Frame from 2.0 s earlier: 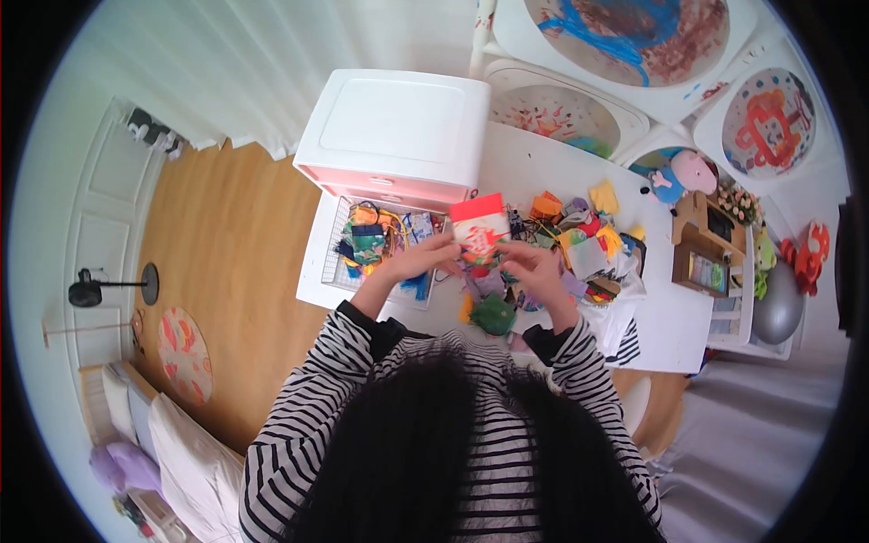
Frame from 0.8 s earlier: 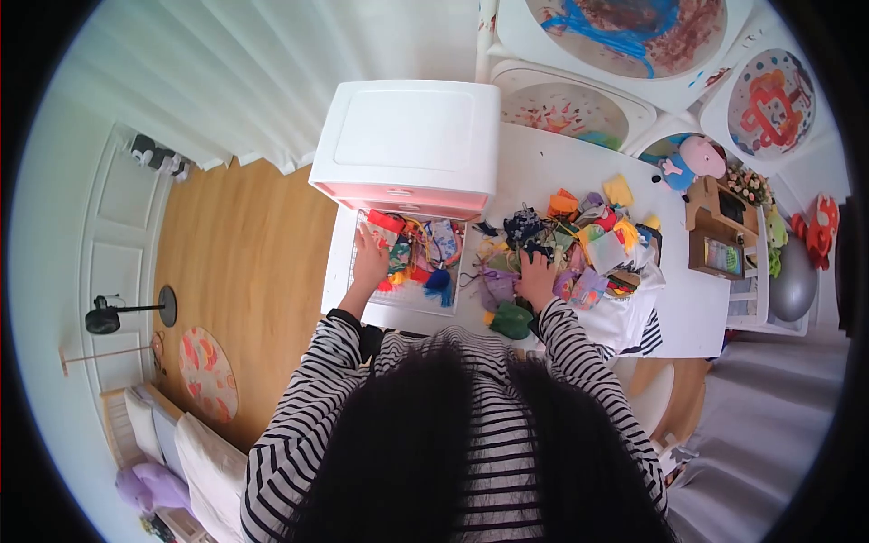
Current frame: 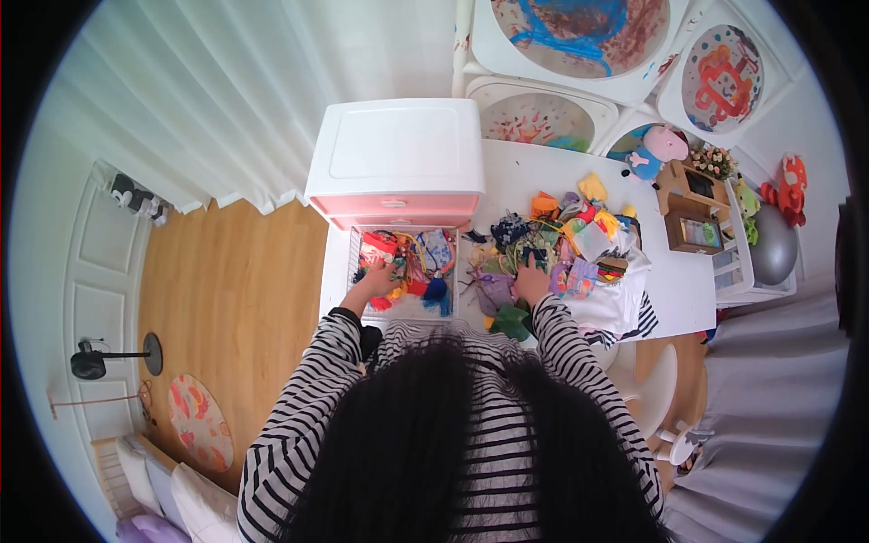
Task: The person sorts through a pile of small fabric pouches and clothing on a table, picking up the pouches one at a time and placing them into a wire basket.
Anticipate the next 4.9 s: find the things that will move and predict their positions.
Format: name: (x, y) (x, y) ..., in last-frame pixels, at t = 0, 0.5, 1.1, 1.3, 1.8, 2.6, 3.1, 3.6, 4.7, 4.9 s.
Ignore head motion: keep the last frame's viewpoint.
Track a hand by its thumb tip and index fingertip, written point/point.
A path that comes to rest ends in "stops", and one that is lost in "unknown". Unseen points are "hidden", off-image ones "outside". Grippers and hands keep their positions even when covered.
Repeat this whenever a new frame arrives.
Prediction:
navy and teal patterned pouch: (399, 266) (397, 274) (445, 254) (399, 256) (379, 254) (378, 249) stops
pale green pouch: hidden hidden hidden (529, 255) (531, 255) (534, 249) (551, 233) (525, 230) (432, 246) (439, 250)
left hand: (399, 284)/(393, 264) (406, 265)/(405, 253) (437, 252)/(438, 243) (389, 256)/(389, 247) (363, 244)/(360, 226) (387, 277)/(391, 264) (412, 250)/(414, 238) (469, 249)/(476, 230) (417, 247)/(417, 249) (429, 248)/(424, 254)
right hand: (520, 280)/(521, 268) (530, 250)/(526, 245) (503, 251)/(491, 250) (516, 271)/(517, 262) (528, 270)/(532, 257) (549, 253)/(549, 246) (560, 238)/(567, 218) (544, 233)/(550, 233) (536, 258)/(540, 255) (529, 264)/(532, 259)

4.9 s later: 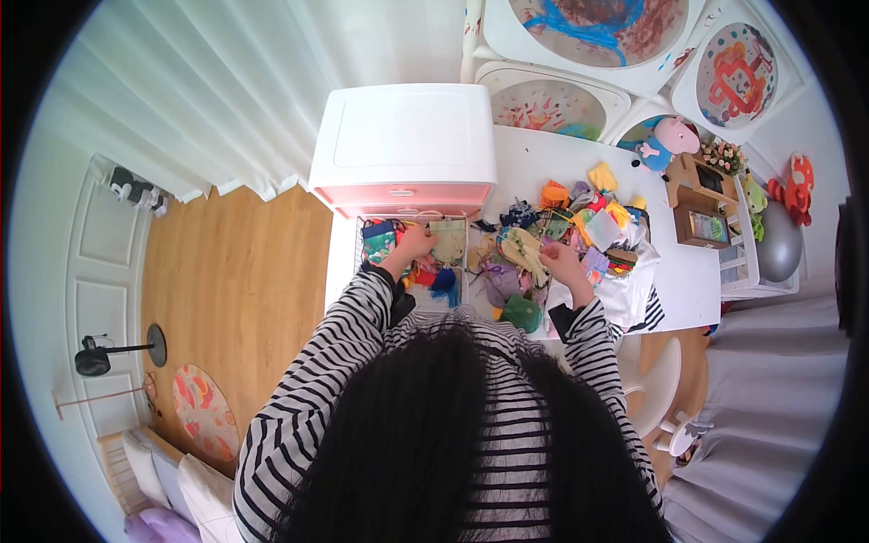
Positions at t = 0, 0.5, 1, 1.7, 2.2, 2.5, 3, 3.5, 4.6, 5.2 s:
pale green pouch: (448, 240) (449, 245) (445, 254) stops
pale yellow pouch: (524, 251) (512, 248) (539, 249) (529, 233) (482, 236) (393, 234) (390, 247) (386, 244) (369, 247) (369, 247)
peach patterned pouch: hidden hidden hidden hidden hidden (493, 251) (505, 255) (516, 240) (418, 226) (397, 250)
left hand: (438, 238)/(432, 244) (446, 242)/(449, 226) (442, 259)/(448, 240) (495, 225)/(499, 209) (463, 222)/(462, 210) (385, 233)/(384, 225) (381, 253)/(369, 233) (397, 268)/(403, 247) (411, 222)/(410, 228) (384, 234)/(381, 221)
right hand: (540, 256)/(543, 250) (514, 267)/(520, 240) (546, 251)/(550, 242) (543, 227)/(540, 217) (533, 230)/(532, 226) (543, 248)/(543, 252) (516, 269)/(517, 259) (531, 248)/(525, 242) (509, 242)/(502, 222) (527, 258)/(524, 246)

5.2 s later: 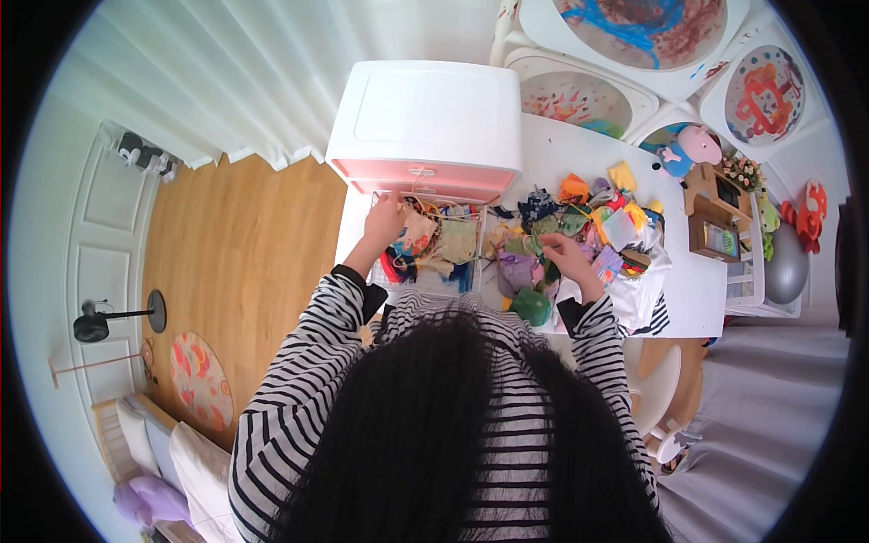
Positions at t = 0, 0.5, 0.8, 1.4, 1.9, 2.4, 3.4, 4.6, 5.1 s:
peach patterned pouch: (417, 231) (408, 245) (408, 238) (408, 269) (408, 269) (408, 269) (408, 269) (408, 269) hidden
lavender pouch: (517, 271) (517, 271) (515, 271) (516, 276) (518, 276) (530, 265) (539, 274) (481, 268) (396, 283)
dark green pouch: (532, 305) (532, 305) (532, 305) (532, 305) (532, 305) (532, 306) (524, 267) (470, 216) (410, 256)
left hand: (400, 212)/(398, 199) (408, 243)/(413, 213) (407, 236)/(401, 205) (420, 197)/(423, 178) (438, 206)/(444, 188) (405, 232)/(405, 214) (410, 241)/(400, 236) (477, 228)/(479, 216) (397, 256)/(401, 250)
right hand: (544, 250)/(543, 238) (527, 278)/(530, 259) (526, 279)/(527, 254) (529, 273)/(531, 268) (532, 270)/(534, 266) (548, 255)/(550, 252) (543, 266)/(551, 261) (489, 228)/(487, 222) (531, 251)/(530, 245)

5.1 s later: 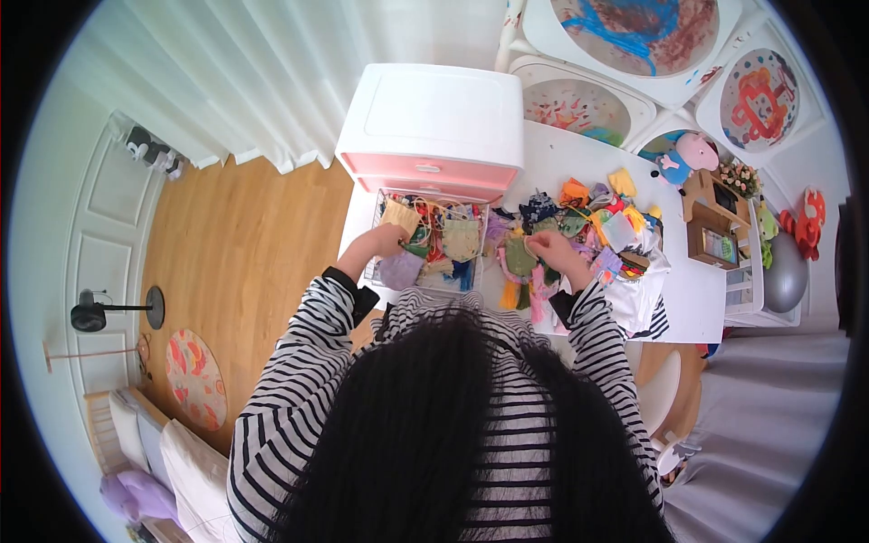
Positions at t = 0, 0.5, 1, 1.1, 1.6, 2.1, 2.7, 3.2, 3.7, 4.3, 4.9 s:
dark green pouch: (413, 250) (420, 237) (415, 246) (417, 245) (408, 239) (399, 233) hidden hidden (393, 235) stops
olive green pouch: (520, 255) (515, 255) (514, 249) (513, 249) (514, 251) (515, 259) (541, 239) (516, 207) (411, 206) (443, 225) (460, 246)
left hand: (400, 250)/(404, 245) (413, 236)/(420, 218) (403, 257)/(405, 236) (408, 255)/(413, 231) (414, 258)/(434, 245) (403, 255)/(411, 243) (446, 220)/(450, 209) (496, 203)/(503, 187) (401, 202)/(403, 196) (429, 225)/(429, 224) (448, 249)/(445, 251)
right hand: (531, 247)/(531, 242) (515, 278)/(513, 249) (511, 276)/(504, 247) (510, 266)/(507, 250) (511, 277)/(506, 252) (509, 269)/(510, 254) (546, 236)/(551, 229) (529, 207)/(529, 181) (510, 254)/(513, 239) (519, 276)/(520, 269) (518, 244)/(521, 240)

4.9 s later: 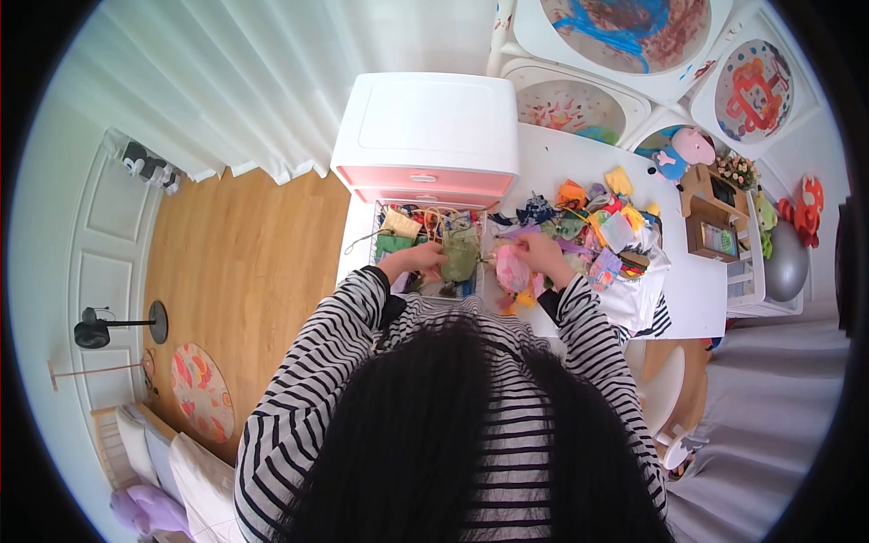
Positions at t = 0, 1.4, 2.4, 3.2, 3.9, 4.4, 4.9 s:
olive green pouch: (459, 254) (449, 272) (449, 272) hidden hidden hidden hidden
pink tasseled pouch: (512, 267) (453, 237) (458, 246) (452, 271) (468, 272) (498, 264) (498, 264)
gold brocade pouch with yellow tassels: hidden (507, 265) (510, 272) (509, 286) (529, 246) (542, 224) (538, 230)
left hand: (447, 258)/(444, 260) (449, 235)/(445, 232) (450, 255)/(442, 245) (441, 276)/(439, 251) (454, 271)/(443, 248) (531, 223)/(528, 198) (529, 220)/(528, 214)
right hand: (516, 250)/(519, 245) (517, 272)/(519, 251) (520, 276)/(525, 255) (521, 292)/(526, 272) (539, 246)/(544, 234) (553, 220)/(553, 207) (548, 224)/(553, 220)

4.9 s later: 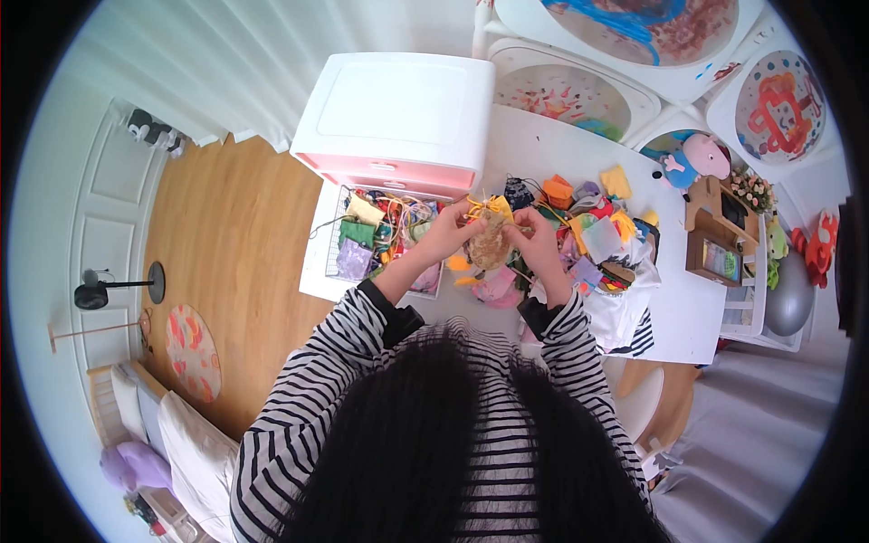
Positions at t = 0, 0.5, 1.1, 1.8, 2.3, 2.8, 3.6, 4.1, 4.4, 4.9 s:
gold brocade pouch with yellow tassels: (489, 236) (514, 232) (500, 241) (441, 213) (425, 228) (421, 231) (426, 240) (405, 239) stops
pink satin pouch: (496, 285) (496, 285) (496, 285) (496, 285) (492, 283) (488, 280) (509, 239) (495, 217) (533, 219) (477, 239)
sheer white mesh bag: hidden (455, 273) (455, 273) (455, 273) (455, 273) (455, 273) (483, 272) (481, 264) (480, 272) (475, 292)
left hand: (483, 224)/(486, 215) (459, 216)/(461, 214) (485, 237)/(490, 226) (427, 214)/(426, 216) (417, 230)/(406, 221) (406, 229)/(391, 215) (432, 239)/(430, 229) (484, 236)/(481, 219) (482, 253)/(482, 234) (473, 235)/(479, 233)
right hand: (506, 229)/(514, 224) (539, 218)/(546, 221) (521, 219)/(527, 220) (500, 242)/(502, 234) (493, 296)/(491, 273) (492, 285)/(489, 263) (518, 243)/(522, 231) (515, 228)/(513, 227) (553, 214)/(547, 231) (491, 249)/(479, 232)

